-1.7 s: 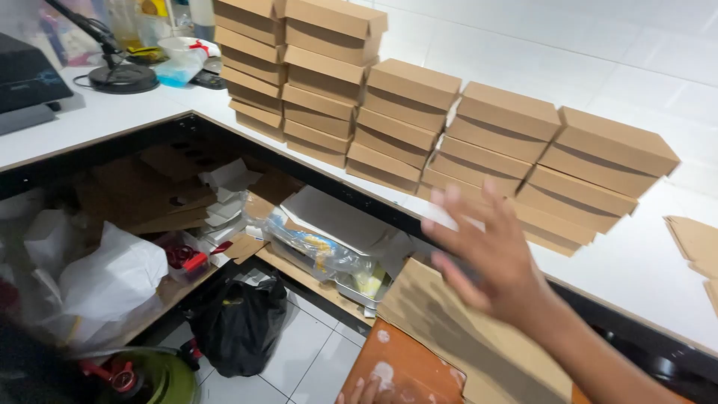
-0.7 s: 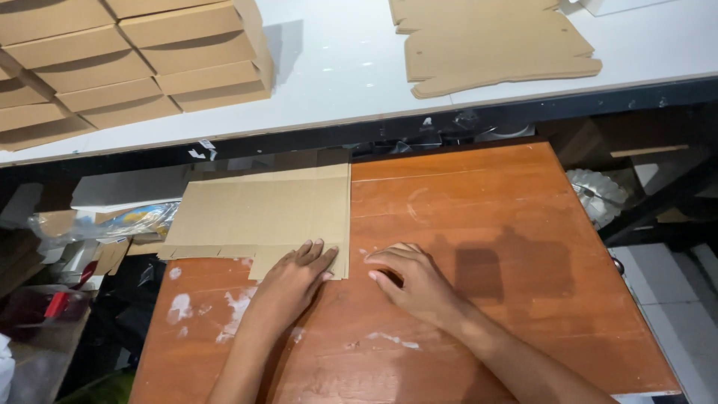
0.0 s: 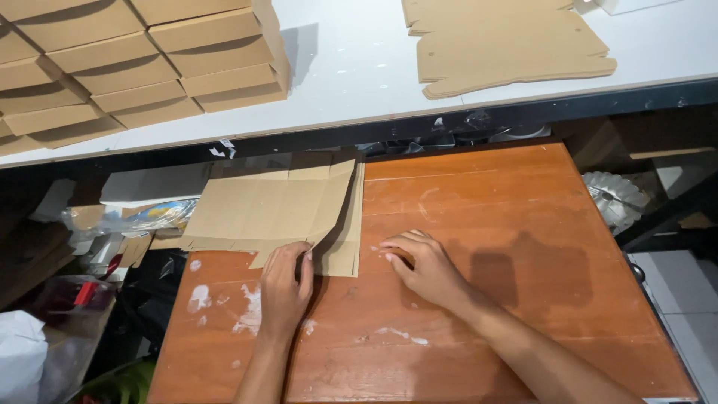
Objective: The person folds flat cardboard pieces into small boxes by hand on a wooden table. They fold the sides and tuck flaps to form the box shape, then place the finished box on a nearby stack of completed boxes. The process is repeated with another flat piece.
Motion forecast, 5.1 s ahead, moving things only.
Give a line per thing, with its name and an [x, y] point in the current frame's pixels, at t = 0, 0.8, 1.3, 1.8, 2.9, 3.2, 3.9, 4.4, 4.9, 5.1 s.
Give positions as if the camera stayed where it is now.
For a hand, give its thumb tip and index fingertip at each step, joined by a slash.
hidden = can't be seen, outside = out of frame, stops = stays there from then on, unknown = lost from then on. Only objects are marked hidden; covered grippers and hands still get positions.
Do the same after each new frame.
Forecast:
flat brown cardboard box blank: [275, 210] [269, 226] [286, 242] [306, 260] [504, 264] [504, 255] [506, 251] [502, 252] [499, 255] [472, 250]
stack of flat brown cardboard box blanks: [342, 241] [342, 241] [342, 241] [342, 241] [289, 229] [284, 227] [279, 239] [263, 247] [229, 277] [228, 283]
left hand: [306, 256]/[311, 248] [317, 262]/[301, 266] unknown
right hand: [389, 254]/[375, 246] [345, 294]/[339, 291] unknown

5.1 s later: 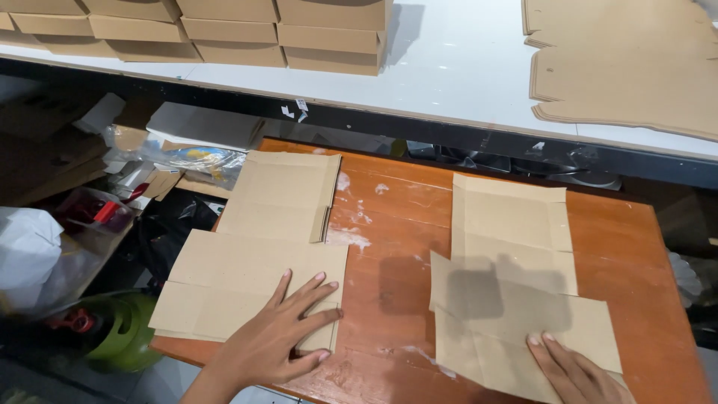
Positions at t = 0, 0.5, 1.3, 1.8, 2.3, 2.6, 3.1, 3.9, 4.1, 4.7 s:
flat brown cardboard box blank: [516, 286] [499, 273] [512, 285] [510, 277] [499, 271] [487, 296] [480, 306] [480, 307] [480, 305] [482, 295]
stack of flat brown cardboard box blanks: [264, 247] [254, 246] [278, 242] [266, 237] stops
left hand: [329, 352]/[343, 317] [315, 355]/[331, 325] [222, 262]/[210, 233] [411, 358]/[427, 303] [457, 384]/[478, 298] outside/[459, 332] outside/[471, 355] outside/[465, 362] outside/[459, 366] [431, 331]/[419, 336]
right hand: [527, 403]/[529, 338] [512, 372]/[482, 326] [493, 398]/[494, 342] [480, 354]/[479, 286] [475, 337]/[476, 276] [468, 370]/[464, 306] outside/[483, 347] outside/[488, 355] outside/[490, 355] [511, 367]/[515, 355]

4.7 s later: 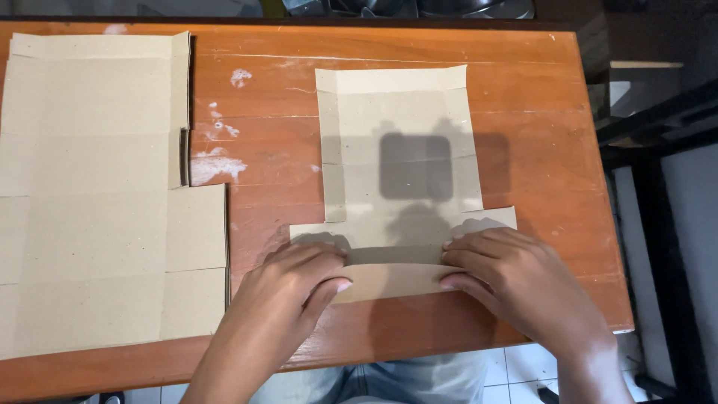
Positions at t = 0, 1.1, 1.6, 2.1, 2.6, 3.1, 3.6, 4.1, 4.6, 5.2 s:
flat brown cardboard box blank: [402, 208] [401, 205] [401, 209] [404, 210] [401, 209] [402, 212] [403, 214] [399, 230] [420, 248] [416, 210]
left hand: [346, 276]/[334, 283] [334, 268]/[340, 259] [451, 373]/[435, 279] [369, 313]/[355, 250] [352, 306]/[352, 250] [470, 348]/[459, 270] [331, 334]/[340, 292] [314, 321]/[348, 244] [164, 293]/[334, 258] [323, 264]/[314, 231]
right hand: [443, 280]/[446, 263] [369, 349]/[369, 272] [436, 324]/[451, 253] [403, 339]/[417, 253] [407, 323]/[427, 247] [454, 305]/[482, 240] [456, 310]/[485, 248] [475, 311]/[502, 265] [592, 298]/[605, 292] [558, 176]/[605, 125]

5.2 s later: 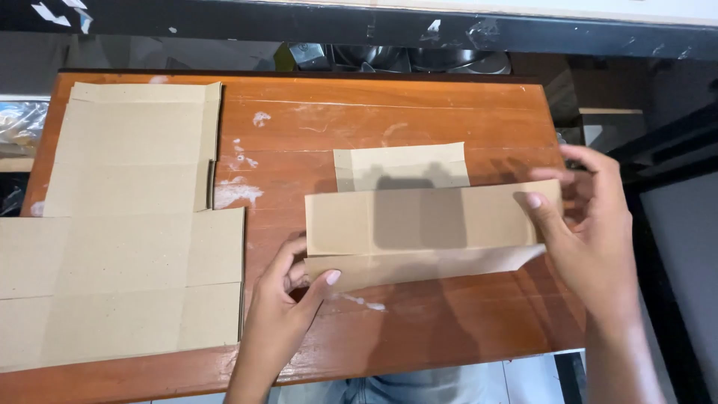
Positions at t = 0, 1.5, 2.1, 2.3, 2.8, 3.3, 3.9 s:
flat brown cardboard box blank: [415, 224] [415, 239] [413, 238] [411, 238] [411, 238] [418, 236] [409, 239]
left hand: [336, 272]/[328, 244] [401, 294]/[404, 249] [385, 343]/[380, 285] [370, 342]/[364, 287] [384, 341]/[367, 282] [430, 338]/[421, 277] [391, 333]/[387, 298]
right hand: [529, 196]/[561, 155] [463, 310]/[480, 259] [467, 305]/[480, 258] [392, 336]/[407, 271] [458, 306]/[465, 255] [465, 307]/[473, 256] [407, 231]/[419, 184]

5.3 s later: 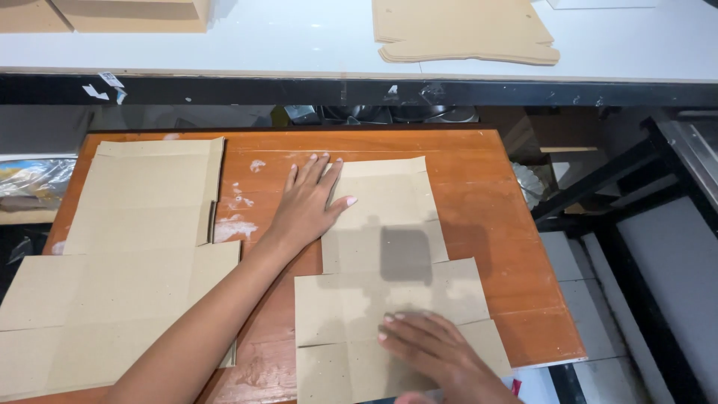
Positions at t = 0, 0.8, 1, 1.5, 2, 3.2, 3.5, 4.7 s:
flat brown cardboard box blank: [387, 275] [380, 277] [384, 280] [384, 280] [389, 284] [382, 288] [386, 286] [393, 295]
left hand: [353, 198]/[341, 163] [347, 206]/[346, 180] [351, 206]/[347, 180] [352, 220]/[344, 185] [382, 225]/[355, 183] [345, 218]/[342, 188] [343, 218]/[343, 189] [385, 338]/[373, 288]
right hand: [396, 396]/[380, 337] [376, 208]/[376, 179] [380, 212]/[379, 183] [340, 216]/[350, 177] [385, 207]/[398, 173] [368, 222]/[366, 190] [403, 207]/[401, 187] [422, 279]/[407, 265]

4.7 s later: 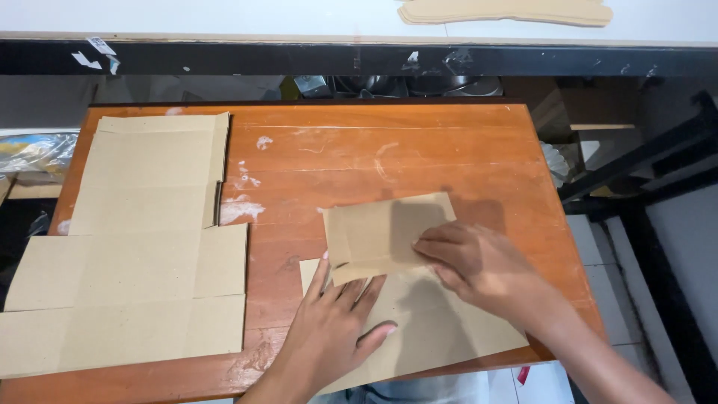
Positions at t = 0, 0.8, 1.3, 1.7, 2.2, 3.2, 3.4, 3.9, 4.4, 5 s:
flat brown cardboard box blank: [404, 281] [405, 286] [402, 287] [405, 282] [400, 284] [381, 223] [374, 228] [377, 223] [384, 217] [385, 215]
left hand: [394, 326]/[383, 273] [378, 267]/[359, 211] [378, 266]/[358, 209] [433, 252]/[417, 202] [331, 254]/[331, 214] [304, 343]/[294, 302] [311, 339]/[291, 298] [385, 367]/[384, 325] [366, 293]/[382, 258] [364, 274]/[378, 228]
right hand: [436, 265]/[420, 249] [378, 258]/[375, 215] [403, 241]/[405, 196] [417, 229]/[423, 190] [415, 225]/[422, 188] [378, 213]/[370, 170] [379, 243]/[371, 196] [396, 260]/[389, 223] [387, 360]/[386, 297] [354, 351]/[370, 281]

